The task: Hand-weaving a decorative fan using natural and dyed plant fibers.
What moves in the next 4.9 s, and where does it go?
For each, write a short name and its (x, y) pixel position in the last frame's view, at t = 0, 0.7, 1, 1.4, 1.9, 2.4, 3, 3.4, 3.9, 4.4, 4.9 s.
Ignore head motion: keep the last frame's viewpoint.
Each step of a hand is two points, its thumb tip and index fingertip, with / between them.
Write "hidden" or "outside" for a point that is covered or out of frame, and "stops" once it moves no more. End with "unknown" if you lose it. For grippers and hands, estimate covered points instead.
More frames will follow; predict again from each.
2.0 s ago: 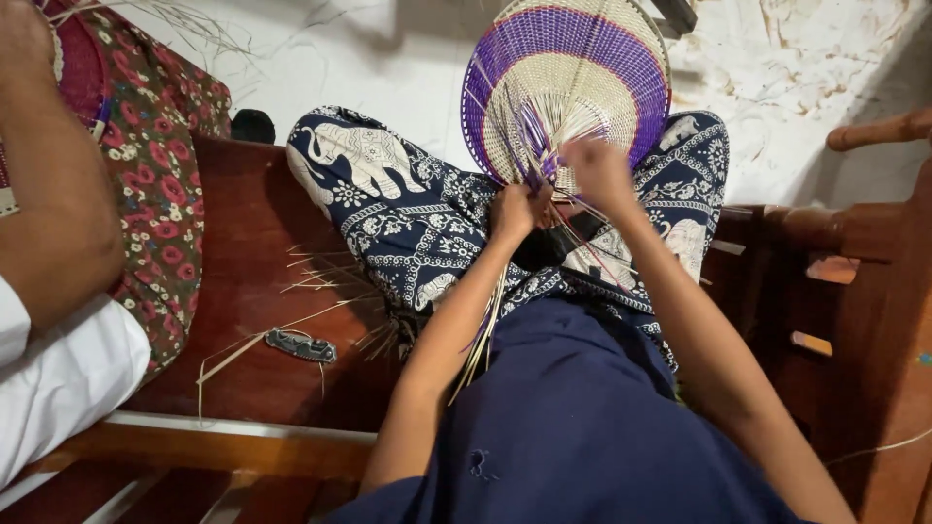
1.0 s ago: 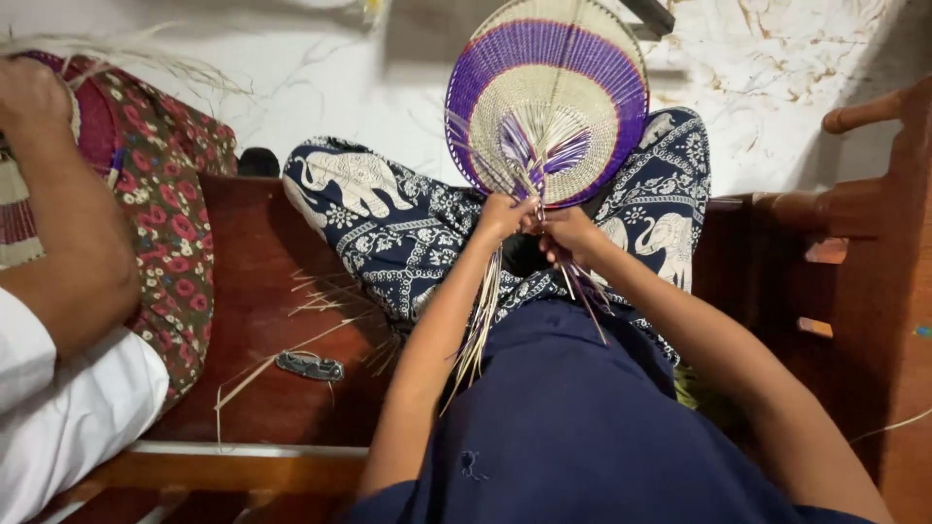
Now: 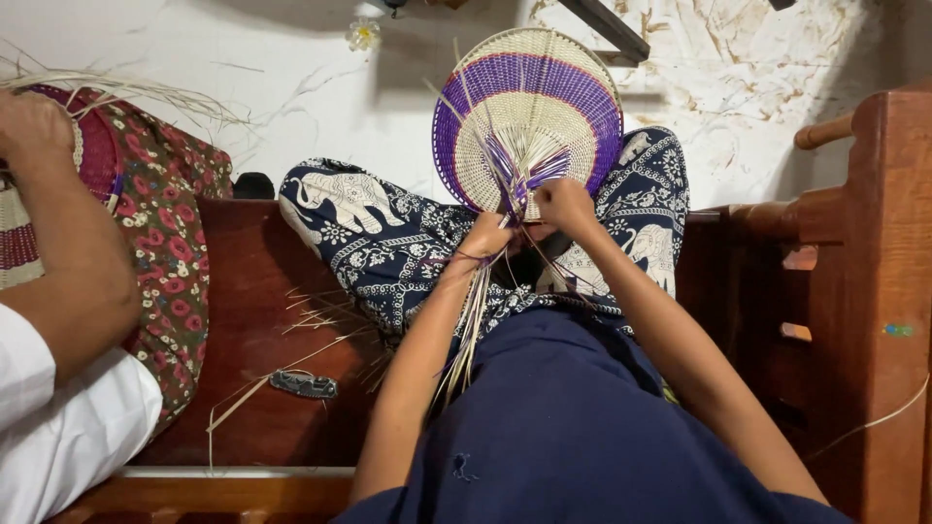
left hand: (518, 230)/(515, 233) (516, 227)/(517, 233) (515, 211)/(513, 226) (519, 214)/(513, 226) (515, 216)/(506, 214) (519, 211)/(512, 238) (513, 221)/(509, 227) (514, 218)/(509, 230) (506, 214)/(501, 210) (493, 225)/(495, 232) (495, 227)/(497, 234)
right hand: (534, 208)/(536, 212) (527, 223)/(524, 224) (532, 229)/(529, 226) (560, 223)/(563, 239) (520, 225)/(523, 234) (519, 234)/(528, 229) (517, 229)/(522, 234) (535, 235)/(537, 221) (520, 228)/(523, 204) (519, 239)/(516, 230) (515, 235)/(517, 235)

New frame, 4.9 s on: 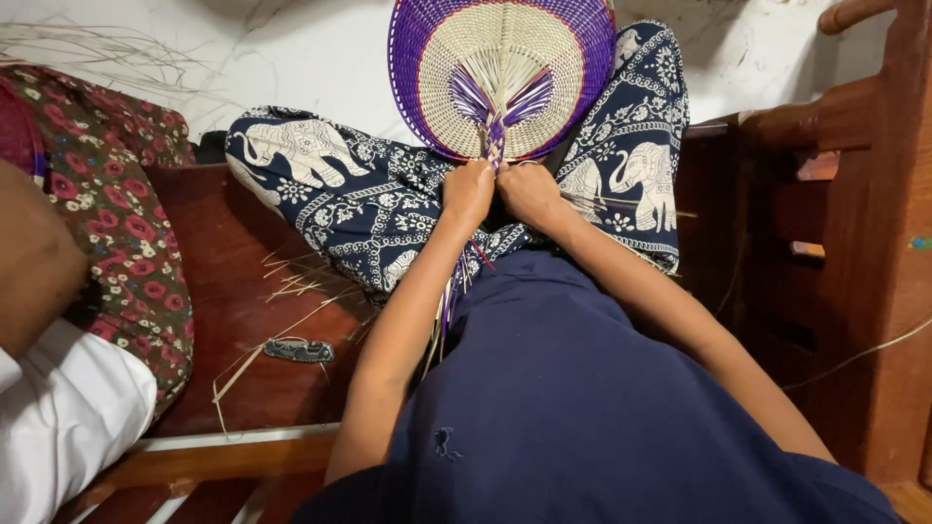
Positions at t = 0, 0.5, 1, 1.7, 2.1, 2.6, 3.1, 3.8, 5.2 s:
left hand: (482, 172)/(485, 179) (491, 169)/(486, 192) (493, 177)/(492, 191) (484, 168)/(477, 168) (490, 178)/(488, 189) (482, 142)/(486, 151) (494, 153)/(495, 168) (475, 146)/(475, 158) (502, 161)/(495, 163)
right hand: (504, 178)/(508, 177) (506, 186)/(502, 178) (494, 183)/(505, 170) (493, 169)/(505, 166) (487, 166)/(494, 171) (496, 143)/(504, 160) (486, 159)/(500, 171) (500, 183)/(496, 176) (502, 183)/(492, 173)

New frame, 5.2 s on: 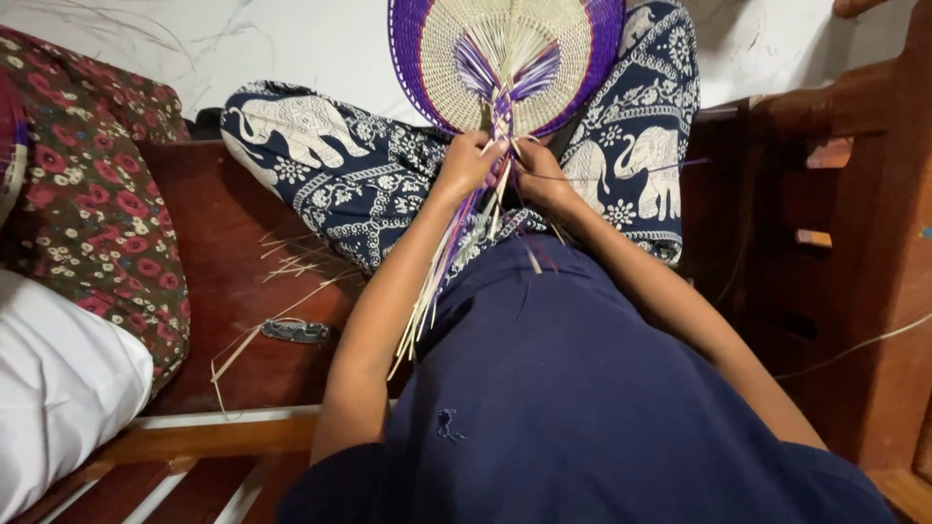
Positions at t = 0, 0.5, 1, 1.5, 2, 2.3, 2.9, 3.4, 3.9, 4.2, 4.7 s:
purple and cream woven fan: (505, 48) (503, 51) (504, 56) (510, 61) (507, 64) (508, 56) (518, 39) outside outside outside outside
left hand: (504, 144)/(497, 145) (488, 153)/(491, 154) (485, 155)/(487, 159) (492, 160)/(490, 171) (509, 141)/(494, 134) (501, 136)/(503, 143) (494, 139)/(494, 151) outside outside outside outside
right hand: (503, 167)/(494, 155) (508, 164)/(508, 140) (517, 173)/(512, 145) (513, 171)/(518, 179) (510, 173)/(519, 186) (512, 192)/(519, 196) outside/(620, 28) outside outside outside (512, 20)/outside

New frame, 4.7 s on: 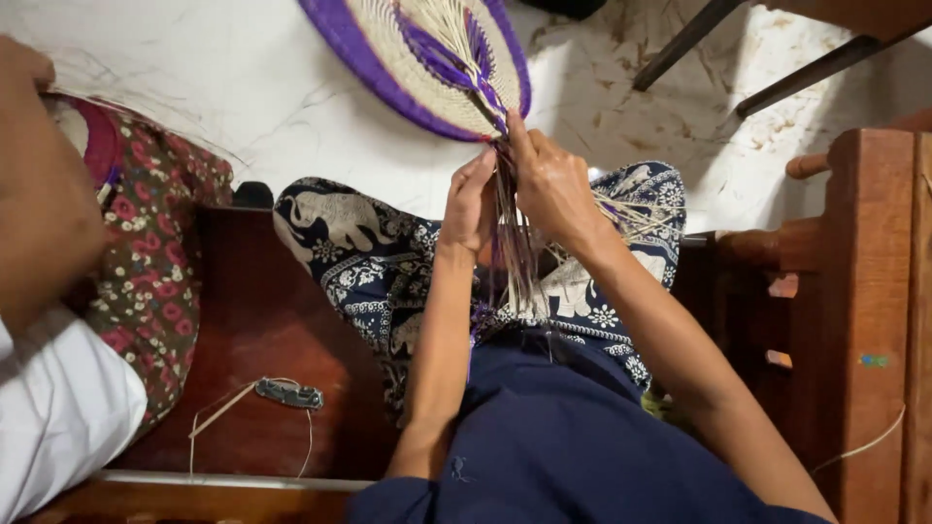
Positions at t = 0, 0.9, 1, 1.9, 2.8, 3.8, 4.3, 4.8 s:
purple and cream woven fan: (434, 38) (435, 29) (434, 30) (621, 258) (545, 234) (532, 229) (540, 224) (541, 244)
left hand: (501, 145)/(522, 142) (476, 149)/(513, 139) (471, 146)/(506, 140) (607, 199)/(594, 199) (535, 175)/(524, 185) (513, 171)/(510, 153) (523, 176)/(517, 163) (532, 201)/(535, 213)
right hand: (521, 160)/(513, 117) (517, 209)/(520, 205) (516, 217)/(519, 214) (578, 207)/(609, 198) (527, 154)/(557, 173) (546, 99)/(547, 104) (589, 76)/(592, 81) (539, 109)/(538, 103)

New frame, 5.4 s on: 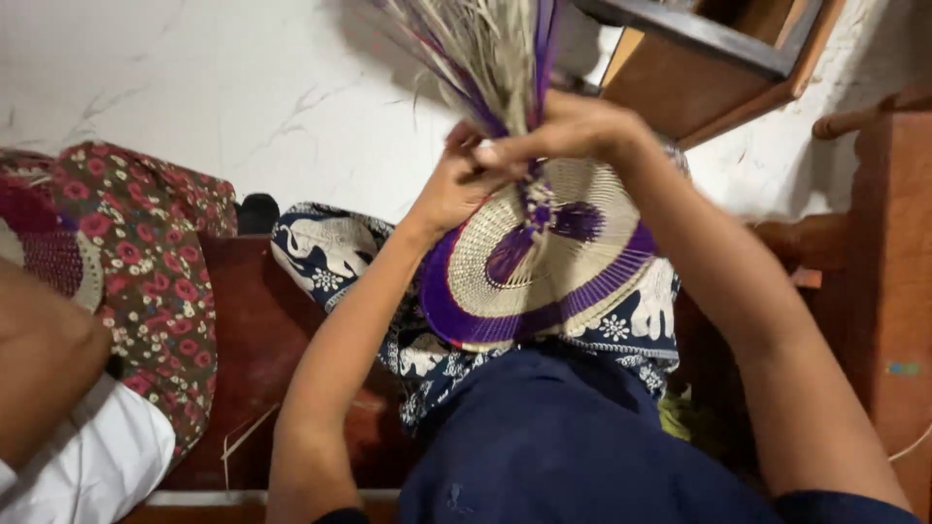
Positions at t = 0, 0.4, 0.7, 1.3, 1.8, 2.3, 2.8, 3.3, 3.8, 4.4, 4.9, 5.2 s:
purple and cream woven fan: (539, 247) (537, 231) (512, 226) (523, 218) (522, 218) (532, 216) (546, 234) (527, 212) (527, 208) (539, 213) (529, 216) (527, 218)
left hand: (525, 175)/(527, 157) (516, 158)/(497, 171) (474, 146)/(459, 170) (502, 137)/(480, 158) (506, 178)/(491, 183) (511, 143)/(516, 151) (546, 164)/(542, 178) (511, 128)/(476, 160) (522, 128)/(499, 156) (529, 140)/(533, 136) (524, 130)/(483, 161) (515, 141)/(516, 152)
right hand: (490, 172)/(445, 129) (457, 88)/(470, 90) (503, 101)/(522, 77) (497, 161)/(517, 166) (479, 170)/(479, 154) (536, 140)/(540, 146) (528, 119)/(527, 96) (543, 97)/(532, 92) (521, 51)/(532, 78) (502, 60)/(522, 87) (535, 79)/(550, 95) (509, 68)/(526, 82)

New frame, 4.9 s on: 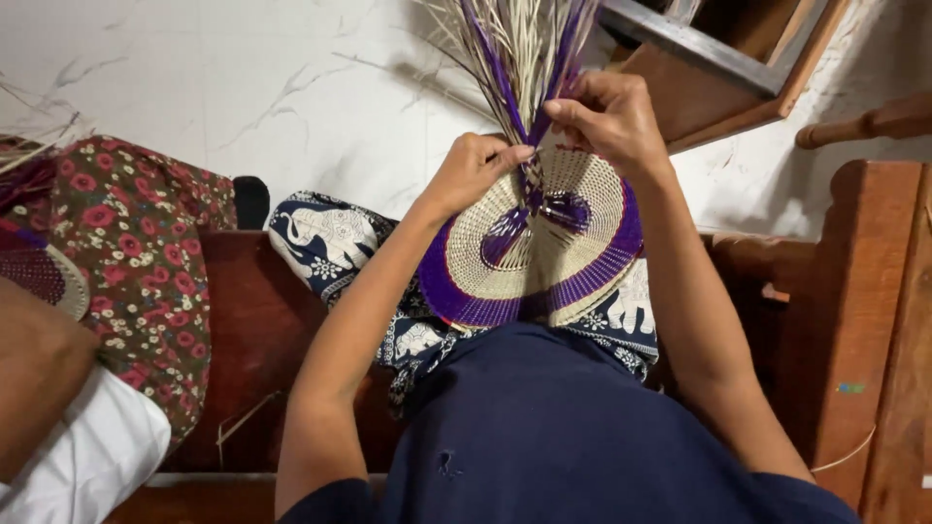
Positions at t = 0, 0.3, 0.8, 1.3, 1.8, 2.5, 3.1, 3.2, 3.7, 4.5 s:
purple and cream woven fan: (532, 233) (528, 232) (544, 197) (493, 205) (520, 242) (528, 231) (550, 236) (552, 233) (546, 233) (585, 259)
left hand: (531, 150)/(488, 176) (519, 155)/(519, 163) (515, 110)/(483, 134) (485, 112)/(447, 138) (523, 162)/(502, 159) (552, 128)/(523, 150) (601, 147)/(582, 132) (615, 142)/(565, 152) (596, 178)/(561, 165) (625, 204)/(605, 200)
right hand: (545, 104)/(557, 118) (518, 87)/(534, 102) (579, 137)/(583, 123) (459, 213)/(476, 172) (549, 168)/(540, 164) (560, 135)/(557, 141) (585, 142)/(582, 148) (585, 142)/(585, 146) (579, 141)/(583, 150) (631, 154)/(631, 150)

